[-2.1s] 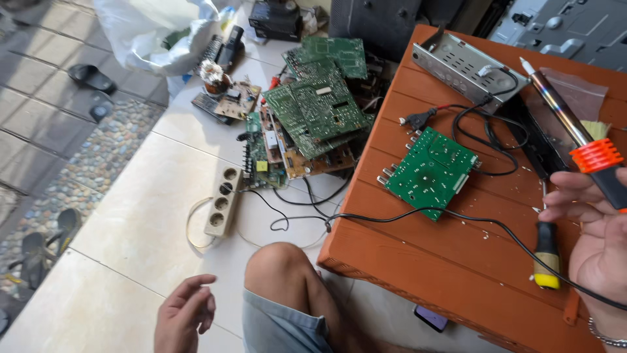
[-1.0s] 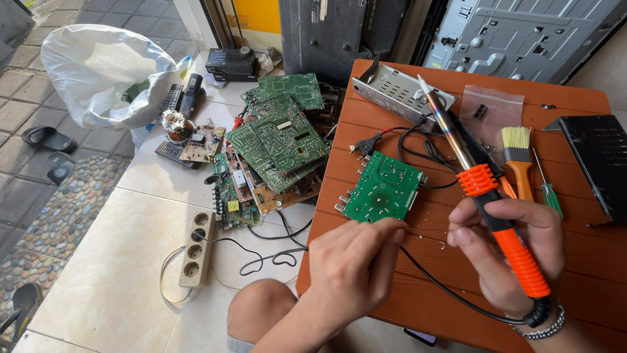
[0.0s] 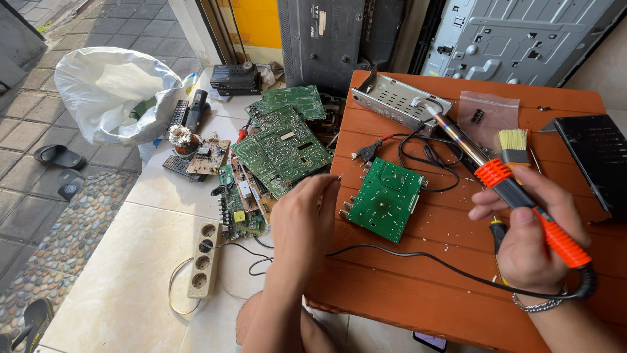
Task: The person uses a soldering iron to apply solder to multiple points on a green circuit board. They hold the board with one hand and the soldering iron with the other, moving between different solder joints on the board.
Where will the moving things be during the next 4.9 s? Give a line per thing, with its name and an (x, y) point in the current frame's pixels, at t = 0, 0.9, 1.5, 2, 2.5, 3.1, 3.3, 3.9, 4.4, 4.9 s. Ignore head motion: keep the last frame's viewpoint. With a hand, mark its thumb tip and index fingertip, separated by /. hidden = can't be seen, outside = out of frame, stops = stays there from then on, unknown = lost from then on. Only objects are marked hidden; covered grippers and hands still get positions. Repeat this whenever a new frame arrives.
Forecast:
orange soldering iron: (493, 174) (485, 238) (467, 248) stops
green circuit board with metal jacks: (386, 199) (409, 215) stops
thin solder wire: (339, 177) (335, 288) (334, 293) (334, 296) (331, 298) (333, 302) (332, 302) (330, 303) (331, 306) (330, 309)
left hand: (336, 184)/(337, 185) (370, 196)/(370, 195) (372, 201)/(372, 199) (373, 201)/(373, 200) (377, 200)/(377, 201) (376, 199)/(377, 202) (377, 199)/(378, 202) (378, 198)/(378, 200) (381, 199)/(381, 201) (378, 195)/(379, 190)
right hand: (523, 209)/(521, 170) (516, 263)/(512, 237) (494, 271)/(486, 250) stops

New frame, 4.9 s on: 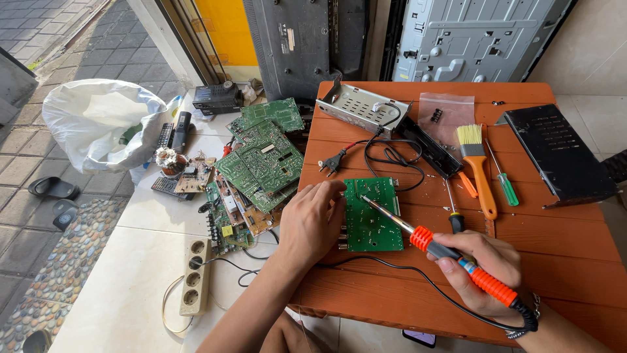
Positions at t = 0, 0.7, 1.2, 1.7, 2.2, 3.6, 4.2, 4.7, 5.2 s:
thin solder wire: (300, 308) (300, 308) (301, 308) (303, 309) (308, 315) hidden (333, 318) (324, 320) (323, 321)

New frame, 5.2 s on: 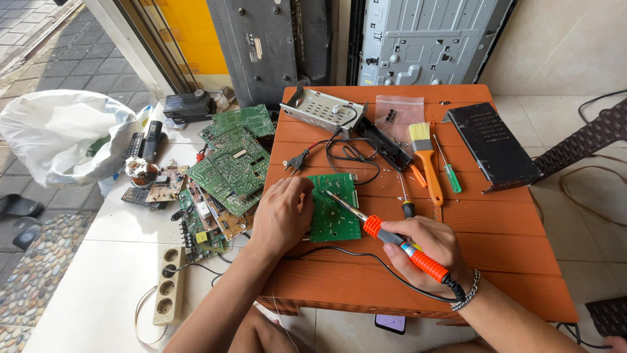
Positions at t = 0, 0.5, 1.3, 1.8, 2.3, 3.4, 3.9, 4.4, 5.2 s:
orange soldering iron: (372, 226) (370, 225) (405, 195) (453, 175) (450, 174) (438, 176) (421, 188) (417, 194) (402, 208)
green circuit board with metal jacks: (333, 207) (333, 207) (333, 209) (333, 209) (333, 207) (377, 182) (381, 187) (359, 166) (352, 166)
thin solder wire: (275, 301) (276, 301) (286, 159) (283, 188) stops
left hand: (305, 193)/(308, 192) (303, 194)/(307, 194) (293, 123)/(293, 118) (310, 202)/(309, 166) (321, 199)/(307, 175) (360, 178)/(362, 144) (373, 171)/(371, 178) (353, 162)/(353, 155) (338, 154)/(368, 148)
right hand: (390, 246)/(387, 229) (387, 246)/(384, 227) (415, 224)/(409, 207) (434, 212)/(445, 188) (434, 213)/(446, 185) (407, 220)/(422, 193) (391, 228)/(407, 207) (437, 253)/(432, 203) (427, 248)/(419, 216)

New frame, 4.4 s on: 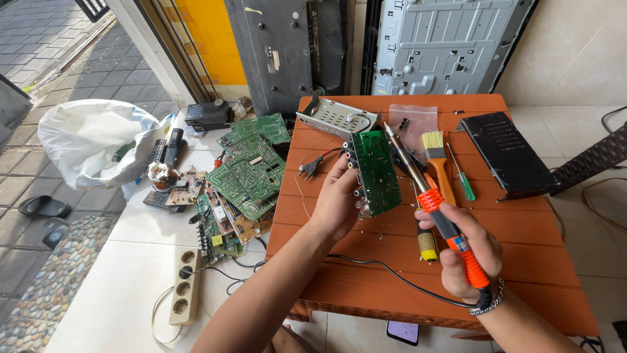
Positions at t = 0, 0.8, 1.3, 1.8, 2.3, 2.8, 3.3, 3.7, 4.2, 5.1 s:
orange soldering iron: (430, 200) (415, 213) stops
left hand: (367, 169)/(367, 162) (353, 161)/(382, 156) (355, 170)/(357, 165) (354, 171)/(352, 168) (353, 170)/(355, 164) (353, 171)/(354, 164) (336, 152)/(355, 161) (335, 145)/(363, 162) stops
right hand: (450, 258)/(445, 209) (439, 253)/(432, 222) (441, 253)/(431, 222) (441, 252)/(431, 222) (439, 252)/(431, 222) (439, 252)/(431, 221) (439, 250)/(429, 220) (439, 251)/(428, 221) (435, 247)/(426, 220) (433, 247)/(423, 222)

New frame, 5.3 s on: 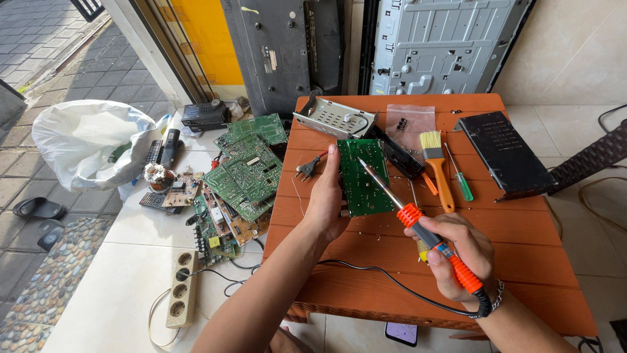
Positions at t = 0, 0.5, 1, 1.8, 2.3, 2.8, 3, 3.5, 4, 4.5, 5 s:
orange soldering iron: (409, 216) (409, 216) (408, 216) (425, 195) (420, 208) (416, 220) (416, 220) (418, 221) (419, 222) (433, 206) (441, 208)
green circuit board with metal jacks: (364, 177) (365, 178) (366, 178) (392, 184) (366, 179) (363, 178) (365, 179) (365, 182) (364, 178) (373, 191) (385, 190)
left hand: (333, 145)/(365, 164) (334, 145)/(367, 164) (332, 147)/(366, 169) (372, 170)/(388, 161) (361, 170)/(365, 169) (359, 170)/(360, 171) (358, 170)/(359, 171) (354, 173)/(354, 172) (352, 169)/(352, 170) (372, 168)/(367, 190) (365, 185)/(371, 187)
right hand: (433, 250)/(423, 224) (433, 251)/(421, 223) (433, 251)/(421, 224) (409, 227)/(422, 211) (427, 260)/(422, 226) (438, 256)/(427, 230) (438, 254)/(426, 230) (443, 255)/(428, 232) (443, 253)/(428, 232) (444, 255)/(438, 220) (455, 254)/(447, 223)

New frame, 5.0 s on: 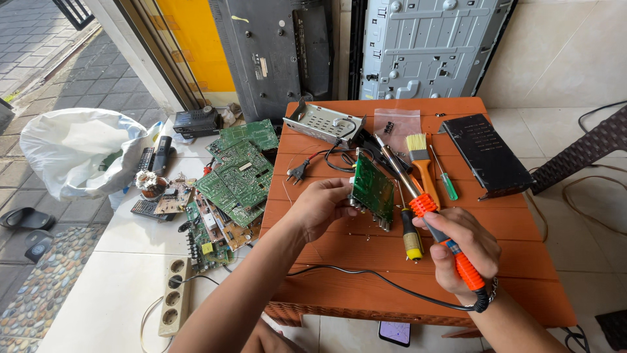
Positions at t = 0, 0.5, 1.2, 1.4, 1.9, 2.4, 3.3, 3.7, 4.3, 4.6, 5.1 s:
orange soldering iron: (423, 205) (413, 224) (391, 250) (390, 249) (388, 250) (393, 250) (390, 248) (392, 249) (390, 251) (391, 251) (399, 249)
green circuit board with metal jacks: (373, 191) (360, 197) (361, 198) (360, 198) (361, 198) (360, 199) (359, 198) (359, 200) stops
left hand: (354, 186)/(359, 189) (344, 201)/(348, 207) (339, 203)/(342, 217) (341, 205)/(343, 217) (337, 206)/(345, 217) (328, 208)/(342, 217) (336, 206)/(339, 216) (335, 208)/(339, 218) (329, 211)/(336, 219) (333, 211)/(335, 219) (337, 210)/(338, 218)
right hand: (437, 248)/(429, 219) (440, 266)/(424, 232) (407, 294)/(396, 260) (409, 287)/(396, 257) (410, 286)/(395, 259) (421, 279)/(404, 256) (417, 280)/(402, 253) (419, 284)/(402, 255) (418, 284)/(401, 254) (419, 284)/(403, 255) (426, 283)/(408, 256)

